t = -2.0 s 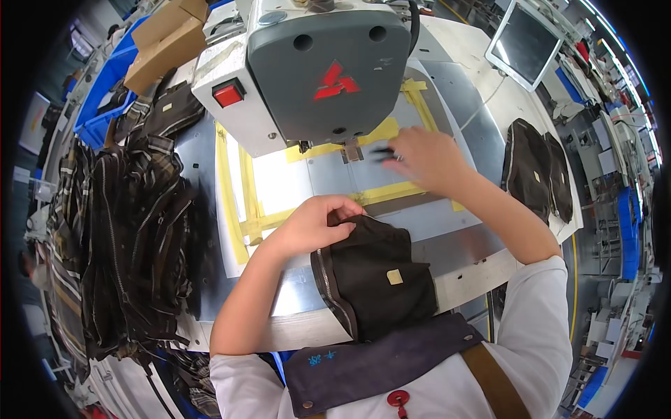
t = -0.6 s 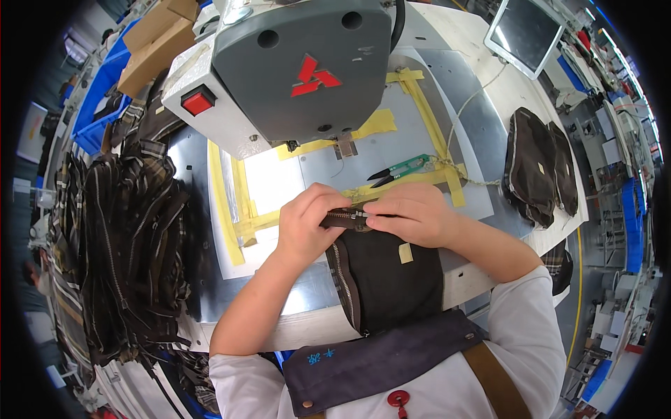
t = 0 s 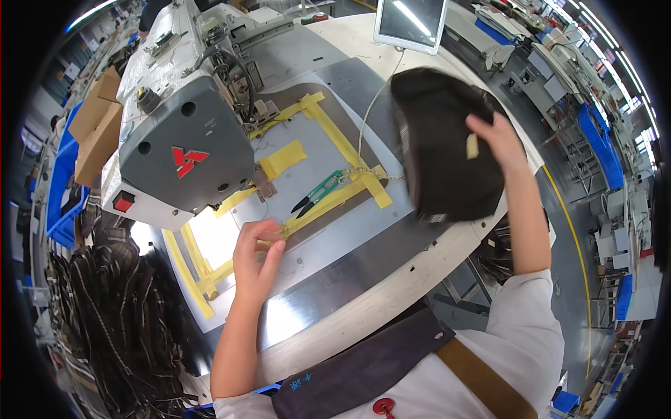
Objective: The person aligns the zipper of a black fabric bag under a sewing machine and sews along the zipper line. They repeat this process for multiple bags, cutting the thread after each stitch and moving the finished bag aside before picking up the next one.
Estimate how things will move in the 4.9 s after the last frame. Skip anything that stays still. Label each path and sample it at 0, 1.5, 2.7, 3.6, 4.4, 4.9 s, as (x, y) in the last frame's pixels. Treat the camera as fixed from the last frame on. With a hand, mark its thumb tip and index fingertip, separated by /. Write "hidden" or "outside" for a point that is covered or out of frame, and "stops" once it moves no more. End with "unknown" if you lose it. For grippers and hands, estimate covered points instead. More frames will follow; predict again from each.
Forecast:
black zippered fabric bag: (448, 147) (464, 135) stops
black zippered fabric bag: hidden (73, 381) (324, 264) (295, 290) (291, 295) (291, 288)
green thread snips: (320, 192) (370, 169) (377, 168) stops
left hand: (282, 242)/(274, 222) (96, 407)/(87, 403) (262, 230)/(257, 226) (267, 232)/(262, 228) (276, 240)/(270, 232) (274, 235)/(267, 235)
right hand: (464, 120)/(459, 111) (370, 173)/(359, 163) (294, 223)/(300, 224) (278, 220)/(276, 216) (284, 241)/(282, 232) (275, 219)/(279, 215)

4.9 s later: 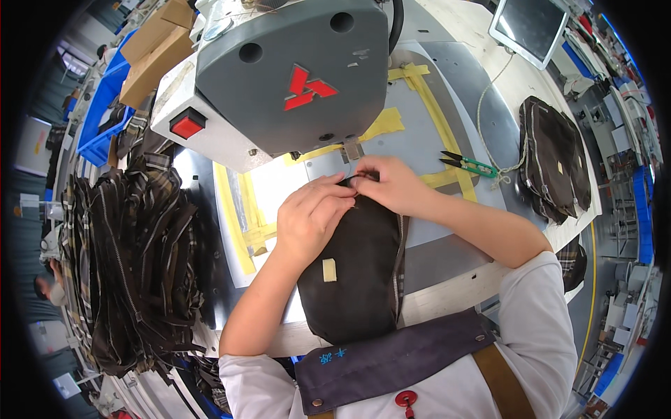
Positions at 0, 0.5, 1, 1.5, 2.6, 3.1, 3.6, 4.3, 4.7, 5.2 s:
left hand: (350, 203)/(346, 202) (345, 203)/(342, 195) (340, 201)/(338, 192) (347, 200)/(343, 194) (344, 200)/(339, 187) (346, 202)/(342, 187) (346, 206)/(345, 200) (343, 200)/(339, 196) stops
right hand: (354, 185)/(357, 181) (358, 192)/(359, 190) (361, 200)/(358, 192) (354, 184)/(357, 187) (359, 194)/(357, 188) (363, 197)/(359, 191) (356, 192)/(358, 192) (358, 196)/(358, 194) (356, 194)/(356, 192) (350, 192)/(355, 193)

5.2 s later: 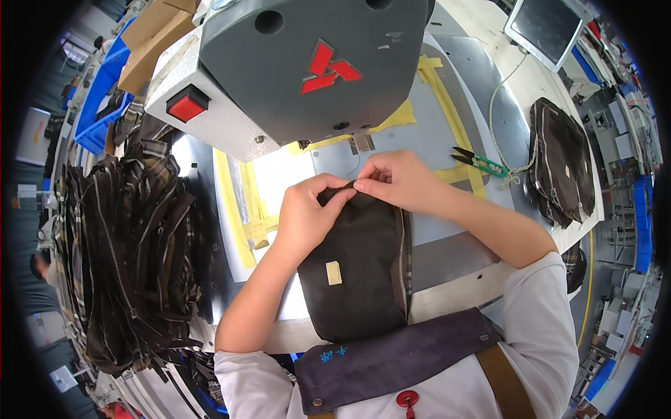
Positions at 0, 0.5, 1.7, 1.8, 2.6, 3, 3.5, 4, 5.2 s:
black zippered fabric bag: (355, 265) (355, 263) (358, 262) (359, 262) (371, 250) (371, 243) (368, 230) stops
left hand: (349, 194)/(342, 185) (344, 187)/(339, 183) (346, 184)/(342, 181) (347, 184)/(342, 181) (352, 169)/(345, 167) (352, 161)/(342, 158) (349, 145)/(343, 136) (349, 143)/(344, 134) (359, 185)/(353, 154)
right hand: (358, 185)/(363, 186) (362, 190)/(366, 184) (367, 191)/(376, 184) (368, 189)/(377, 183) (375, 164)/(379, 160) (375, 152)/(380, 146) (376, 141)/(369, 137) (376, 155)/(362, 148) (376, 145)/(377, 137)

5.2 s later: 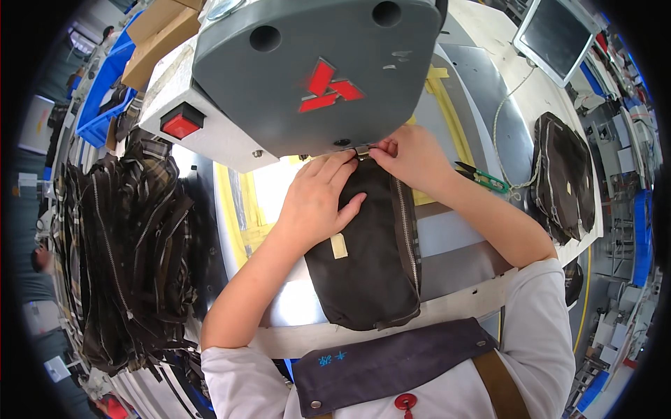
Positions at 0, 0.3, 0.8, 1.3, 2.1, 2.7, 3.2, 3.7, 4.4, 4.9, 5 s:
black zippered fabric bag: (366, 244) (366, 244) (365, 244) (365, 244) (364, 244) (364, 245) (364, 244) (363, 244) (361, 232) stops
left hand: (358, 196)/(354, 165) (357, 198)/(353, 167) (357, 197)/(352, 167) (359, 197)/(354, 166) (355, 197)/(353, 166) (356, 197)/(355, 163) (353, 199)/(349, 162) (350, 199)/(348, 163) (346, 184)/(342, 151) stops
right hand: (378, 155)/(378, 147) (377, 154)/(375, 148) (384, 155)/(383, 145) (377, 159)/(377, 146) (381, 161)/(374, 157) (383, 170)/(367, 156) (388, 174)/(369, 159) (387, 174)/(371, 159) (384, 162)/(368, 148) stops

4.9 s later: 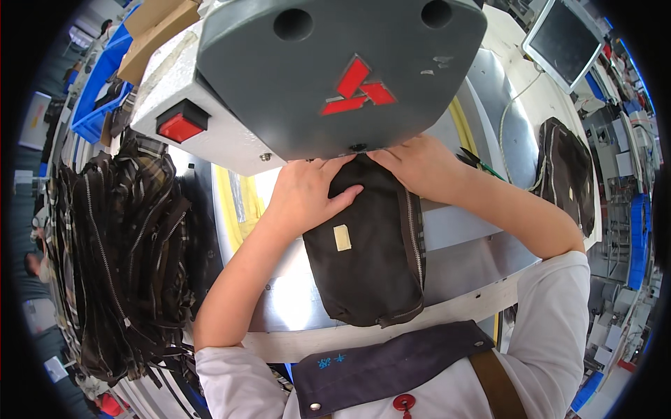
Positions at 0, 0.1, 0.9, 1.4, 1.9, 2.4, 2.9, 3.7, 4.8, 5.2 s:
black zippered fabric bag: (366, 238) (366, 237) (371, 241) (369, 235) (370, 237) (349, 248) (360, 297) (357, 298) (400, 288) (384, 266)
green thread snips: (481, 163) (481, 163) (481, 163) (481, 163) (481, 163) (481, 163) (474, 172) (393, 187) (465, 148) (465, 148)
left hand: (353, 189)/(349, 154) (354, 189)/(351, 154) (358, 193)/(352, 162) (355, 187)/(347, 157) (356, 185)/(350, 154) (340, 173)/(327, 163) (360, 244)/(367, 228) (365, 246)/(372, 235) (380, 260)/(376, 218) (350, 241)/(331, 223)
right hand: (391, 166)/(375, 150) (391, 167)/(375, 150) (394, 174)/(377, 156) (392, 167)/(378, 151) (392, 165)/(377, 150) (382, 184)/(371, 172) (471, 186)/(474, 167) (394, 195)/(402, 183) (381, 249)/(375, 229) (404, 193)/(397, 174)

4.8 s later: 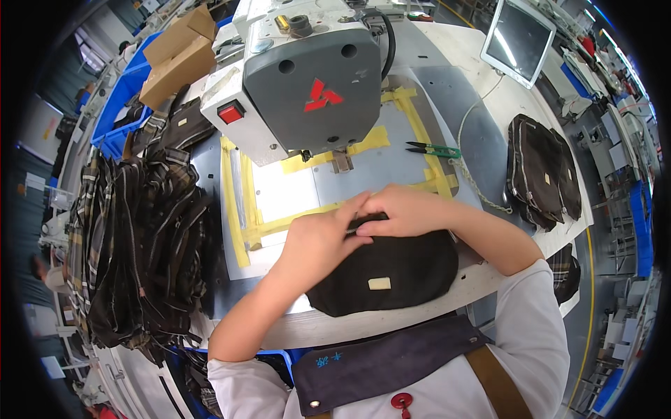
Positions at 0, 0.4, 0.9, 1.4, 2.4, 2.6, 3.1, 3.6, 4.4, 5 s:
black zippered fabric bag: (385, 267) (372, 253) (383, 259) (377, 256) (375, 260) (377, 258) (386, 252) (387, 257) stops
left hand: (364, 241)/(357, 205) (340, 230)/(325, 218) (353, 199)/(340, 194) (345, 192)/(343, 191) (341, 195)/(338, 191) (343, 197)/(341, 192) (348, 197)/(345, 188) (352, 207)/(354, 204) (347, 203)/(339, 197) (350, 212)/(353, 208)
right hand: (365, 234)/(361, 221) (383, 189)/(377, 176) (361, 191)/(360, 184) (356, 187)/(353, 181) (361, 205)/(359, 198) (365, 199)/(363, 192) (359, 197)/(361, 193) (369, 197)/(363, 188) (366, 201)/(362, 195) (367, 202)/(369, 197)

